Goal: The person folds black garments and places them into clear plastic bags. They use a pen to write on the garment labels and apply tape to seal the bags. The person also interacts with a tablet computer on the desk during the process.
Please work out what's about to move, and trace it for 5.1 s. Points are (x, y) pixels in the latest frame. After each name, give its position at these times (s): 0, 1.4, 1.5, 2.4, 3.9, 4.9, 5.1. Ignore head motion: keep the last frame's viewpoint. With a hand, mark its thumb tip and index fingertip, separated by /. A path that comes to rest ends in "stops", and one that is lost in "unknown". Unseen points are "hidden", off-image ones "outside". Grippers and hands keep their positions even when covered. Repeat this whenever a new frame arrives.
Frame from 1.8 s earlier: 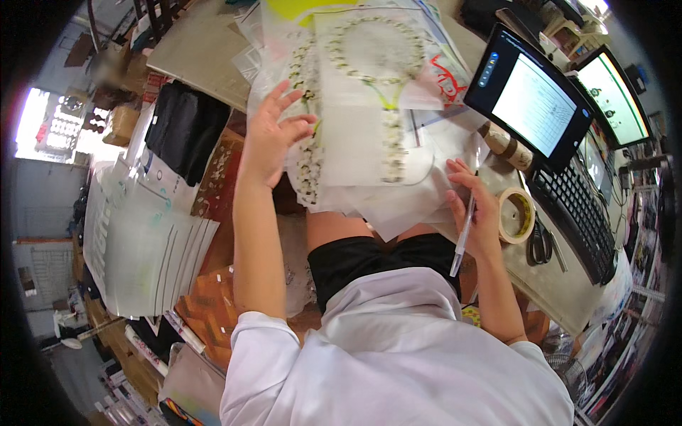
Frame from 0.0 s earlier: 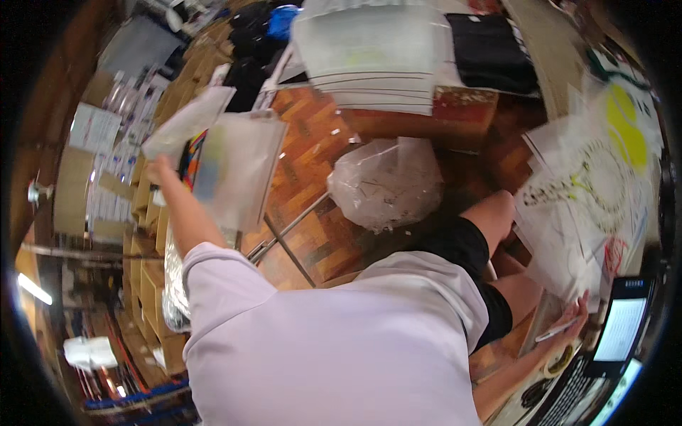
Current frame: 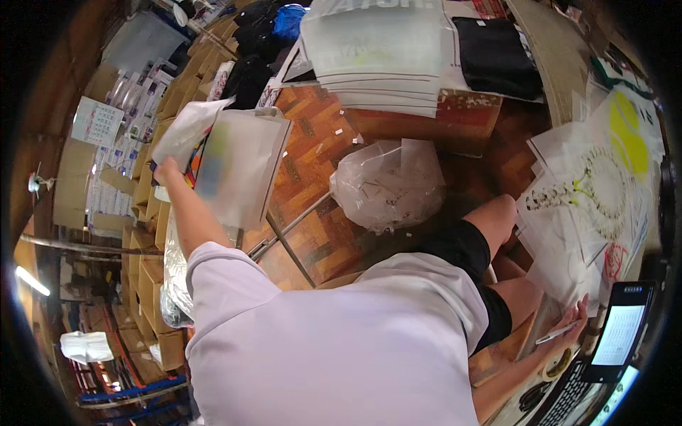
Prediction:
clear ballpoint pen: (558, 331) (567, 305) (566, 304) (556, 299) (583, 233) hidden hidden
small floral racket transfer sheet: (190, 130) (175, 157) (173, 159) hidden hidden hidden hidden
large floral racket transfer sheet: hidden hidden hidden (587, 156) (597, 175) (639, 201) (660, 224)
small floral racket transfer sheet: hidden hidden hidden hidden hidden (599, 191) (590, 171)
left hand: (171, 158)/(172, 167) (172, 184)/(174, 184) (178, 186)/(181, 186) (544, 153)/(545, 123) (577, 161)/(575, 166) (575, 172)/(582, 151) (560, 152)/(567, 132)
right hand: (574, 310)/(580, 304) (579, 282)/(584, 276) (579, 281)/(584, 275) (567, 273)/(578, 269) (584, 197)/(585, 194) unknown

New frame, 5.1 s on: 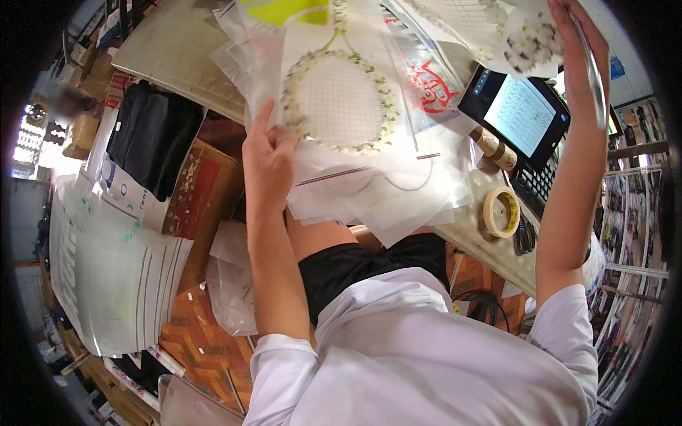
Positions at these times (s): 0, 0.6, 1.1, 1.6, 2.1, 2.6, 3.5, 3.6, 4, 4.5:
clear ballpoint pen: (591, 72) (448, 207) (522, 209) (561, 222) (479, 248) (466, 247) (576, 156) (596, 152) (412, 45) (337, 113)
large floral racket transfer sheet: (480, 23) (369, 99) (411, 105) (502, 94) (398, 124) (397, 131) (452, 45) (464, 13) outside (282, 54)
small floral racket transfer sheet: (339, 96) (248, 137) (287, 6) hidden hidden hidden (301, 29) stops
frosted plastic zip bag: hidden hidden hidden hidden hidden hidden (286, 99) (278, 102) (262, 140) (278, 183)
left hand: (293, 135)/(275, 102) (183, 152)/(194, 108) outside (331, 109)/(315, 81) (338, 104)/(324, 79) (335, 101)/(330, 78) (263, 103)/(241, 86) (257, 111)/(237, 94) (274, 211)/(265, 181) (305, 260)/(303, 224)
right hand: (546, 8)/(543, 1) (434, 173)/(423, 161) (501, 169)/(497, 157) (549, 161)/(549, 140) (473, 222)/(462, 211) (461, 217)/(451, 205) (552, 104)/(545, 88) (570, 77)/(565, 58) outside (325, 83)/(310, 75)

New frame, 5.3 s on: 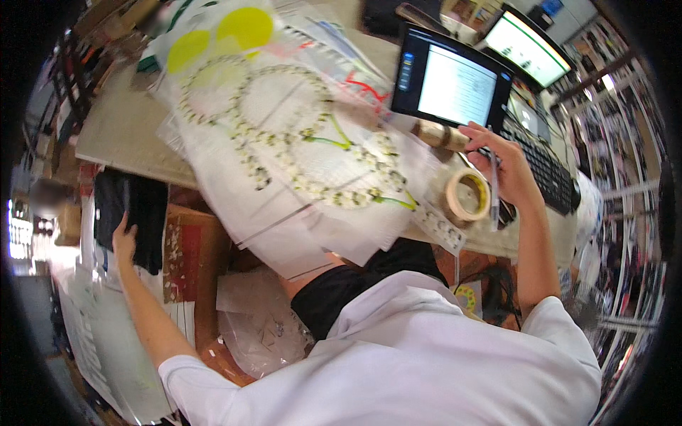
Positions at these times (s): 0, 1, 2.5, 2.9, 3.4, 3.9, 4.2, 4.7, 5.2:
clear ballpoint pen: (494, 186) (484, 275) (515, 252) (521, 317) (508, 311) (520, 265) (518, 258) stops
roll of masking tape: (468, 195) (455, 228) (457, 197) (500, 166) (498, 169) (466, 187) stops
black-handled scissors: (505, 211) (505, 211) (494, 216) (489, 271) (479, 256) (510, 223) (506, 216) (506, 216) (505, 210)
folded black T-shirt: (132, 216) (370, 186) (370, 186) (370, 186) (370, 186) (370, 186) (347, 174) (346, 171) (337, 191)
left hand: (132, 226)/(125, 212) (449, 257)/(440, 242) (445, 243)/(443, 243) (482, 200)/(483, 208) (479, 200)/(479, 206) (332, 94)/(324, 95) (311, 98)/(302, 99) (304, 113)/(291, 105) (287, 119)/(278, 125)
right hand: (470, 155)/(470, 147) (464, 259)/(469, 248) (505, 236)/(514, 231) (500, 318)/(500, 293) (473, 290)/(494, 285) (519, 240)/(528, 241) (518, 236)/(522, 230) (517, 238)/(520, 230) (518, 232)/(526, 230)

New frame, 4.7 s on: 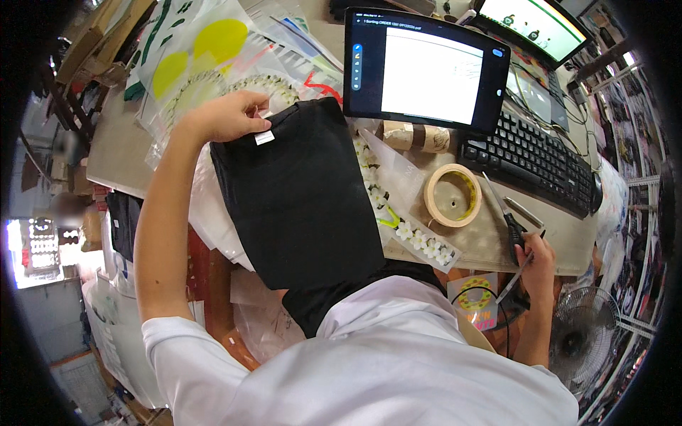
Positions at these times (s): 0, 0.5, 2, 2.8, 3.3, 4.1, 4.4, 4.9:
clear ballpoint pen: (518, 273) (517, 270) (396, 180) (398, 183) (399, 180) (395, 175) stops
folded black T-shirt: (298, 192) (290, 214) (338, 265) (338, 257) stops
left hand: (266, 126)/(254, 119) (250, 135)/(246, 140) (334, 207)/(325, 195) (327, 205)/(315, 191) (323, 202)/(311, 192) (327, 203)/(314, 194) (322, 203)/(308, 196) (321, 203)/(307, 197)
right hand: (521, 249)/(525, 241) (524, 242)/(532, 242) (347, 151)/(338, 160) (337, 180)/(354, 191) (339, 179)/(358, 189) (342, 176)/(359, 188) stops

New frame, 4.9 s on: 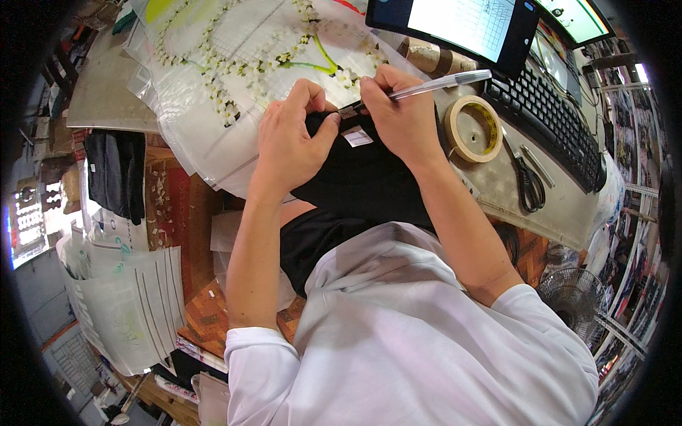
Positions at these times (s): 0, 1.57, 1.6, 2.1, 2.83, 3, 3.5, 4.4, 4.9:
clear ballpoint pen: (421, 88) (577, 109) (575, 98) (466, 41) (365, 159) (366, 156) (345, 157) (342, 180) (399, 123)
folded black T-shirt: (357, 173) outside outside outside outside stops
large floral racket transfer sheet: (261, 35) (261, 35) (261, 35) (261, 35) (261, 35) (261, 39) (246, 39) (262, 35) (76, 334)
left hand: (327, 118)/(313, 108) (177, 414)/(153, 398) outside/(152, 413) outside (173, 360)/(167, 357) (208, 230)/(198, 214) (266, 112)/(255, 90) (256, 37)/(206, 31) (111, 408)/(97, 416)

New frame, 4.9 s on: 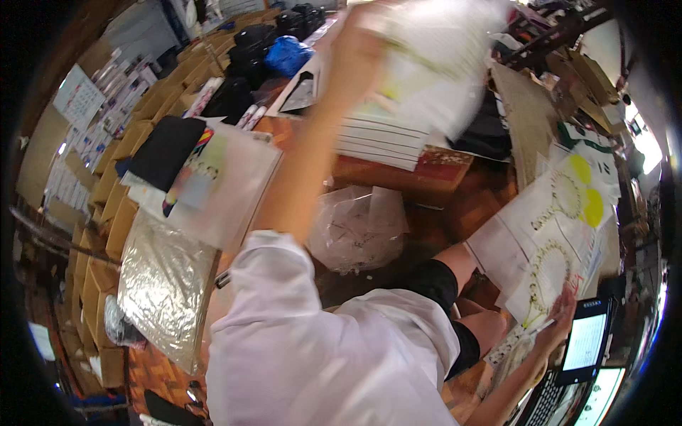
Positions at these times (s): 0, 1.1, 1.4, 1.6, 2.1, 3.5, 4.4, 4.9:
clear ballpoint pen: (541, 326) (554, 336) (556, 368) (529, 414) (498, 424) outside (475, 412) outside
roll of masking tape: (535, 365) (535, 365) (535, 365) (535, 365) (535, 365) (509, 365) (536, 372) (526, 369)
black-handled scissors: (510, 411) (510, 411) (510, 411) (510, 411) (512, 409) (504, 409) (500, 378) (493, 418)
folded black T-shirt: (485, 128) (485, 128) (485, 128) (458, 113) (475, 100) (543, 279) stops
left hand: (384, 44)/(380, 11) (315, 95)/(316, 84) (461, 126)/(468, 117) (443, 119)/(448, 109) (468, 82)/(455, 76) (537, 347)/(529, 349) (551, 344)/(545, 350) (537, 362)/(537, 361)
right hand: (569, 307)/(568, 289) (579, 297)/(579, 293) (576, 341)/(576, 335) (549, 396)/(552, 390) (507, 413)/(518, 410) (488, 424)/outside (486, 382)/(484, 397) (486, 423)/(476, 424)

